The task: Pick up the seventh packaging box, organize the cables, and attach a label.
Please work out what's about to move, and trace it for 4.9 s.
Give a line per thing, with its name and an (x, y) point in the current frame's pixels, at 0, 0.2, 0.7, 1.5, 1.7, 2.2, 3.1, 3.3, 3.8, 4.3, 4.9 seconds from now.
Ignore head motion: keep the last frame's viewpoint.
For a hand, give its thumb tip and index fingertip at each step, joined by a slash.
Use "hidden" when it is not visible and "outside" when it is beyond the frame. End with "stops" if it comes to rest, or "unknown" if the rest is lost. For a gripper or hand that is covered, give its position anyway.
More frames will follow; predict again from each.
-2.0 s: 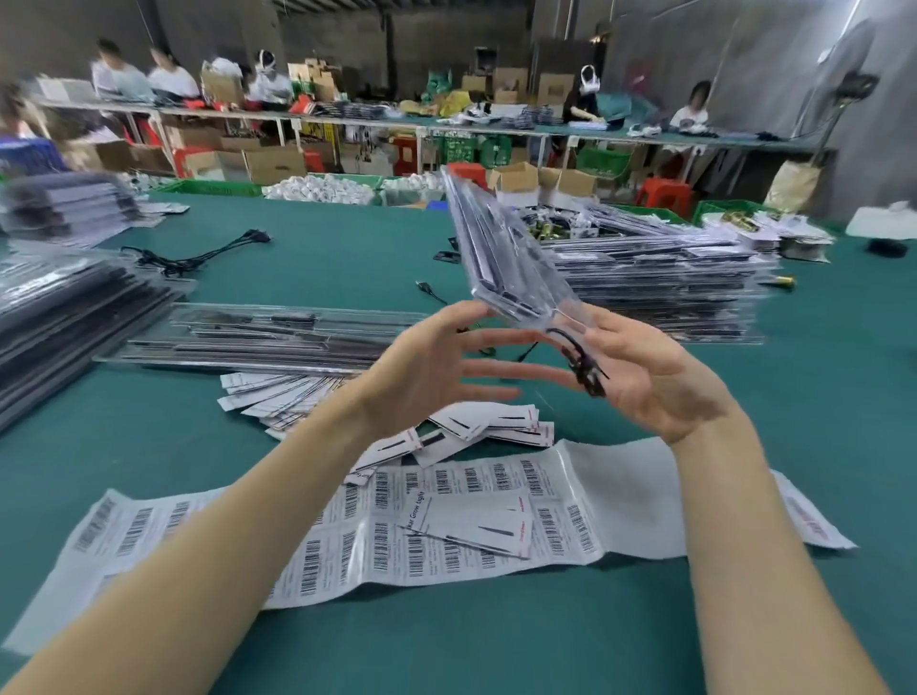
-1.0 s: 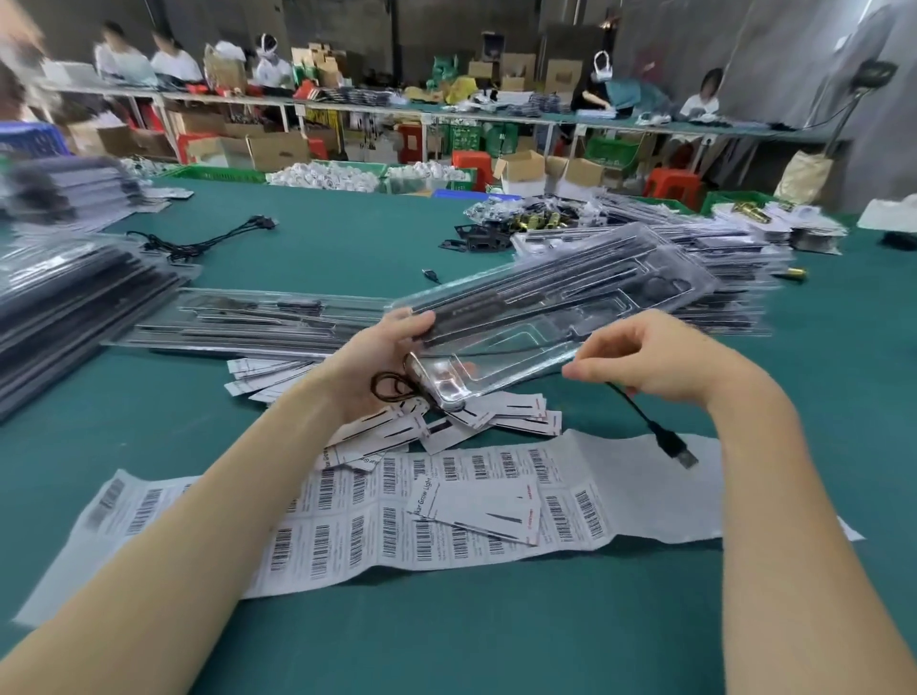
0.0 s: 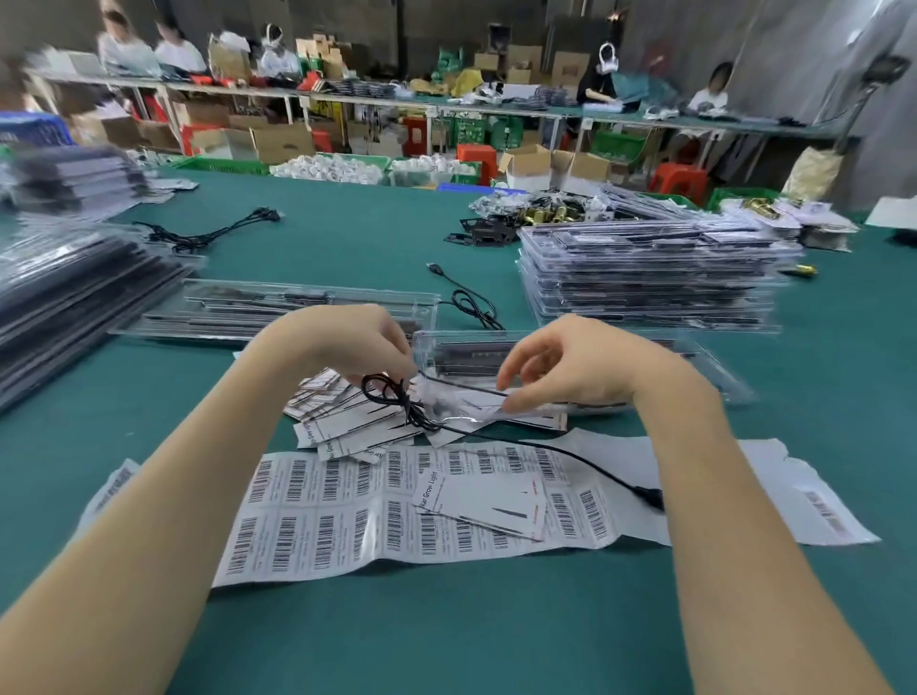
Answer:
black USB cable: (408, 404) (406, 407) (435, 393) (437, 390) (438, 392) (438, 392) (436, 407) (462, 384) (476, 340) (490, 335) (530, 347)
left hand: (416, 368)/(410, 376) (423, 372)/(420, 376) (416, 371)/(437, 361) (448, 365)/(444, 356) (449, 368)/(444, 357) (450, 373)/(444, 357) (450, 399)/(467, 389) (468, 381)/(484, 372) (487, 329)/(490, 330) (494, 331)/(496, 322) (514, 361)/(528, 340)
right hand: (495, 408)/(497, 393) (430, 427)/(442, 408) (434, 384)/(449, 392) (444, 377)/(457, 382) (446, 376)/(455, 381) (453, 368)/(457, 379) (478, 380)/(454, 375) (492, 364)/(466, 361) (489, 371)/(497, 362) (501, 347)/(515, 369) (540, 347)/(536, 368)

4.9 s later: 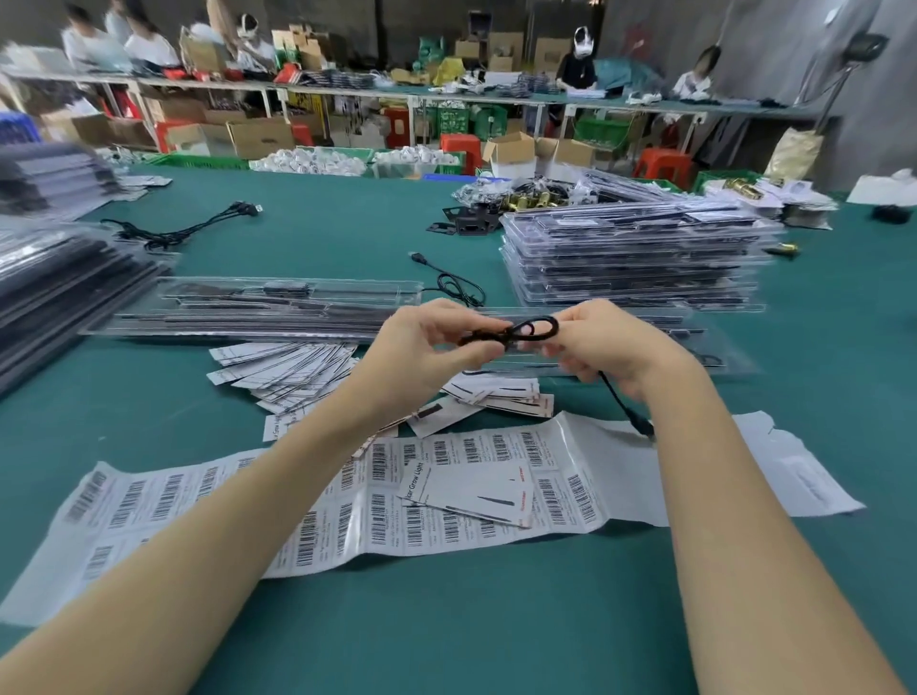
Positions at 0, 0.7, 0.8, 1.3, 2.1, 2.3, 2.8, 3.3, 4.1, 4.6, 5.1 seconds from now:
black USB cable: (513, 332) (481, 314) (476, 314) (527, 391) (521, 326) (512, 339) (508, 353) (503, 346) (506, 346) (491, 346) (494, 355)
left hand: (496, 348)/(510, 326) (474, 329)/(473, 313) (472, 324)/(473, 310) (511, 390)/(528, 384) (504, 340)/(515, 321) (493, 355)/(511, 326) (498, 372)/(502, 342) (501, 364)/(488, 343) (496, 353)/(498, 335) (475, 325)/(481, 328) (477, 361)/(485, 348)
right hand: (523, 332)/(520, 354) (485, 332)/(482, 327) (491, 349)/(479, 341) (524, 340)/(512, 364) (499, 372)/(499, 360) (504, 365)/(500, 355) (501, 324)/(495, 323) (499, 328)/(498, 327) (494, 367)/(475, 346) (486, 361)/(484, 334) (494, 366)/(482, 320)

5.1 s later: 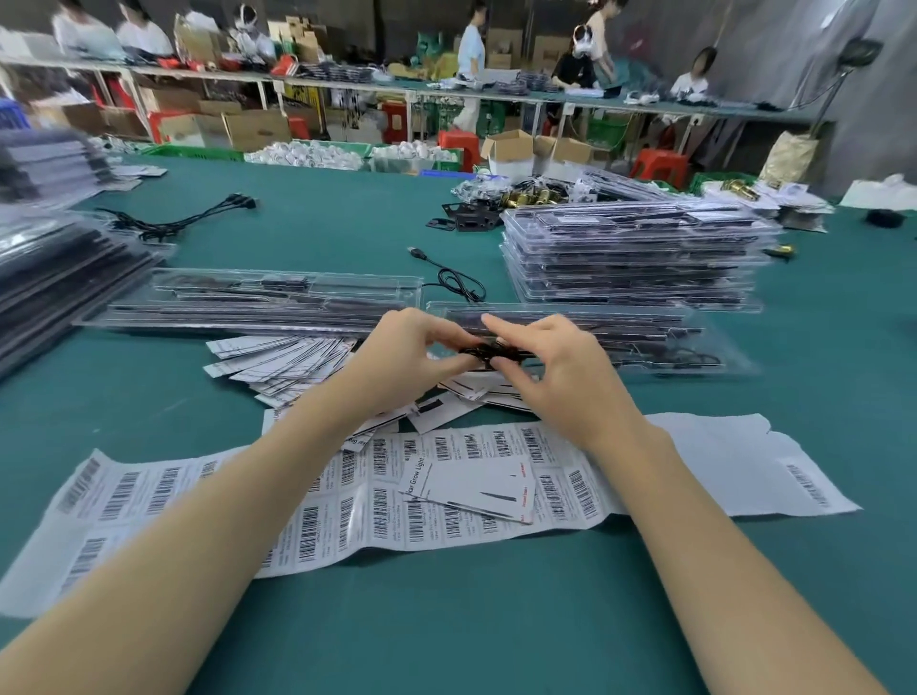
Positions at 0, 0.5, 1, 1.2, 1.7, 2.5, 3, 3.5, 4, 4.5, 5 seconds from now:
black USB cable: (496, 351) (488, 361) (492, 358) (490, 358) (490, 352) (491, 350) (499, 349) (514, 358) (523, 350) (518, 347) (489, 362)
white product card: hidden hidden hidden hidden hidden hidden hidden (510, 388) (509, 384) (516, 361) (503, 351)
left hand: (479, 358)/(486, 345) (436, 363)/(433, 352) (442, 335)/(435, 338) (444, 320)/(440, 327) (447, 310)/(431, 314) (491, 350)/(493, 324) (481, 343)/(491, 346) (492, 358)/(511, 333) (494, 349)/(522, 332) (477, 348)/(516, 337) (464, 362)/(520, 333)
right hand: (496, 362)/(484, 316) (503, 370)/(490, 334) (504, 370)/(495, 341) (504, 369)/(495, 343) (504, 367)/(500, 350) (511, 342)/(499, 347) (519, 364)/(500, 340) (523, 373)/(502, 340) (545, 382)/(535, 386) (563, 358)/(549, 349) (553, 358)/(538, 350)

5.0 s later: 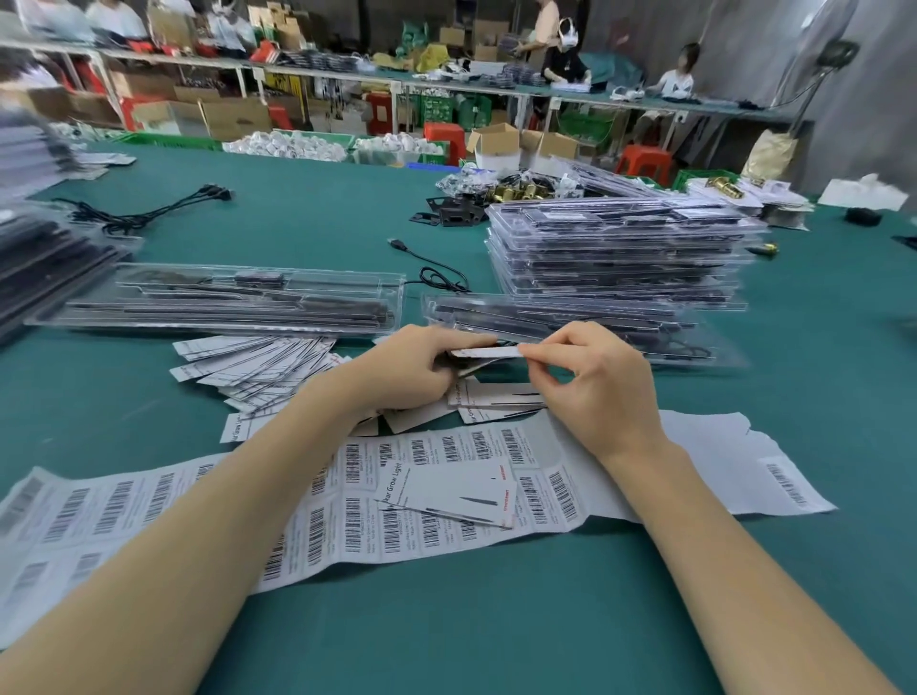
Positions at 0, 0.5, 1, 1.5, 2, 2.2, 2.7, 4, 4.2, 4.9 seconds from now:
clear plastic packaging box: (585, 324) (585, 324) (585, 324) (585, 324) (585, 324) (585, 324) (585, 324) (571, 322) (560, 322) (532, 321)
black USB cable: (473, 363) (487, 350) (470, 349) (487, 352) (487, 352) (487, 352) hidden hidden hidden hidden
white product card: (487, 351) (493, 337) (489, 333) (489, 333) (494, 334) (491, 330) (475, 335) (477, 348) (468, 346) (460, 325)
left hand: (446, 363)/(505, 332) (460, 335)/(486, 328) (487, 351)/(484, 341) (470, 339)/(469, 322) (471, 336)/(451, 332) (462, 335)/(441, 339) (449, 354)/(438, 324) (424, 359)/(424, 353) (410, 362)/(411, 349) (426, 323)/(417, 328)
right hand: (538, 358)/(523, 350) (524, 346)/(523, 341) (529, 336)/(510, 321) (515, 342)/(515, 329) (505, 342)/(501, 333) (504, 346)/(498, 334) (480, 339)/(478, 330) (481, 341)/(477, 339) (496, 325)/(490, 332) (512, 368)/(507, 333)

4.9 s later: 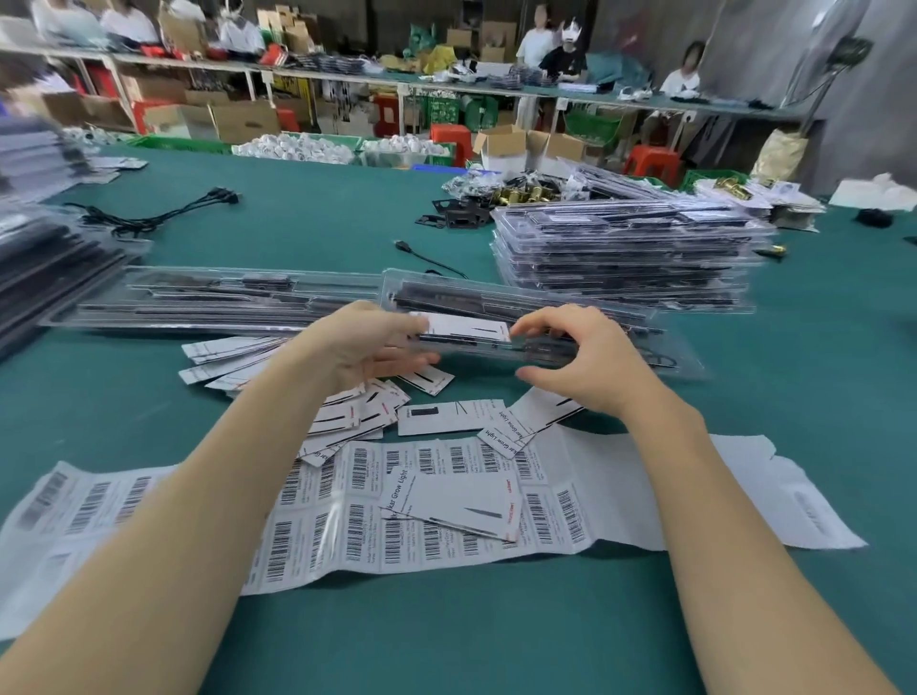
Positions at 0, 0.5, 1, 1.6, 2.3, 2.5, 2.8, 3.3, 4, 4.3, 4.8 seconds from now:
clear plastic packaging box: (537, 327) (504, 316) (502, 326) (533, 261) (565, 260) (567, 270) (600, 311) (601, 330) (606, 345) stops
black USB cable: hidden hidden hidden hidden (574, 350) (508, 286) hidden hidden hidden hidden hidden
white product card: (466, 328) (437, 311) (432, 320) hidden hidden hidden hidden hidden hidden hidden hidden
barcode label sheet: (408, 506) (408, 506) (408, 506) (408, 506) (408, 506) (408, 506) (408, 506) (408, 506) (410, 496) (409, 489) (401, 470)
small bunch of white cards: (527, 421) (527, 421) (527, 421) (527, 421) (527, 421) (527, 421) (527, 421) (527, 421) (509, 419) (430, 409) hidden
left hand: (432, 327)/(422, 331) (397, 316)/(392, 307) (391, 325)/(383, 306) (321, 217)/(373, 272) (477, 317)/(486, 327) (431, 272)/(432, 272) (410, 309)/(422, 326) (480, 361)/(474, 361) (464, 401)/(489, 407) (420, 389)/(422, 379) (508, 389)/(519, 380)
right hand: (517, 372)/(512, 336) (527, 345)/(517, 316) (528, 350)/(521, 330) (525, 252)/(521, 203) (616, 240)/(617, 227) (599, 279)/(609, 267) (593, 324)/(602, 320) (620, 324)/(616, 374) (526, 453)/(531, 430) (538, 432)/(534, 421) (522, 371)/(527, 371)

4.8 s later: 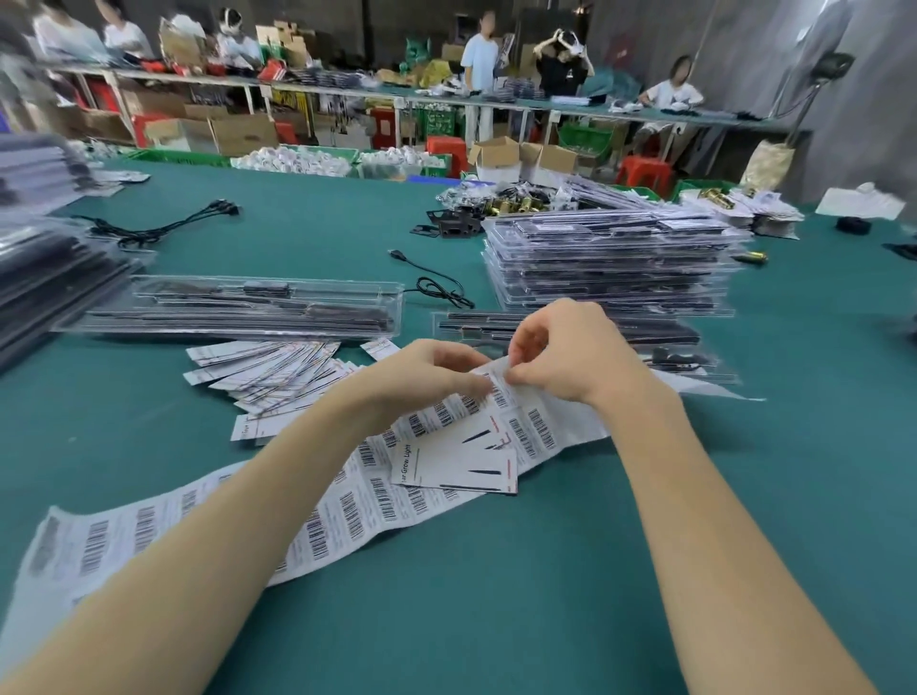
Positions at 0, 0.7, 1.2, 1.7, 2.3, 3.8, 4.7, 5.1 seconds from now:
barcode label sheet: (394, 466) (394, 471) (392, 472) (384, 489) (408, 471) stops
barcode sticker: hidden hidden (502, 390) (528, 392) (559, 335) (492, 354) (495, 361) (497, 364)
left hand: (494, 387)/(504, 379) (485, 394)/(488, 373) (480, 390)/(493, 375) (490, 372)/(496, 381) (499, 403)/(505, 401) (481, 379)/(467, 354) (483, 377)/(480, 363) (478, 378)/(479, 366)
right hand: (508, 371)/(511, 370) (477, 378)/(492, 362) (492, 381)/(499, 370) (520, 385)/(525, 378) (553, 317)/(545, 317) (504, 344)/(511, 350) (504, 354)/(507, 352) (509, 350)/(505, 346)

